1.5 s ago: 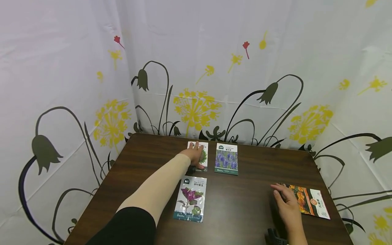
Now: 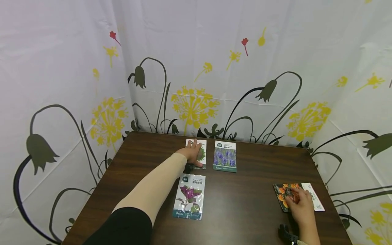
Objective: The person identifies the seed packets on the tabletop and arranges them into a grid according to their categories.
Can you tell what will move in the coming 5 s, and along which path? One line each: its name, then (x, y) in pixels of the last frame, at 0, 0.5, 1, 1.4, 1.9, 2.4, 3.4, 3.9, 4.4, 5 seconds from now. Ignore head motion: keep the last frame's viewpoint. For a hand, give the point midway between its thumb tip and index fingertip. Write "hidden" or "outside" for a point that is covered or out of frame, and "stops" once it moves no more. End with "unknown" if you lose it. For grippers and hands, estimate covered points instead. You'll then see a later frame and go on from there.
orange marigold seed packet: (298, 197) (295, 196) (291, 196) (289, 196) (287, 196) (281, 196) (265, 193) (255, 192) (244, 194) (232, 197)
right hand: (279, 192) (285, 193) (281, 193) (279, 193) (277, 193) (271, 193) (255, 190) (245, 190) (235, 191) (221, 196)

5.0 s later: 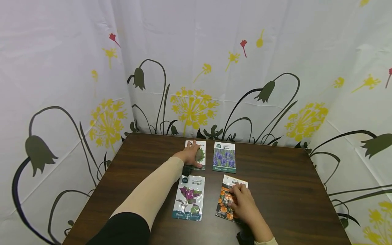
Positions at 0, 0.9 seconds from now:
orange marigold seed packet: (232, 198) (223, 200)
right hand: (220, 197) (212, 199)

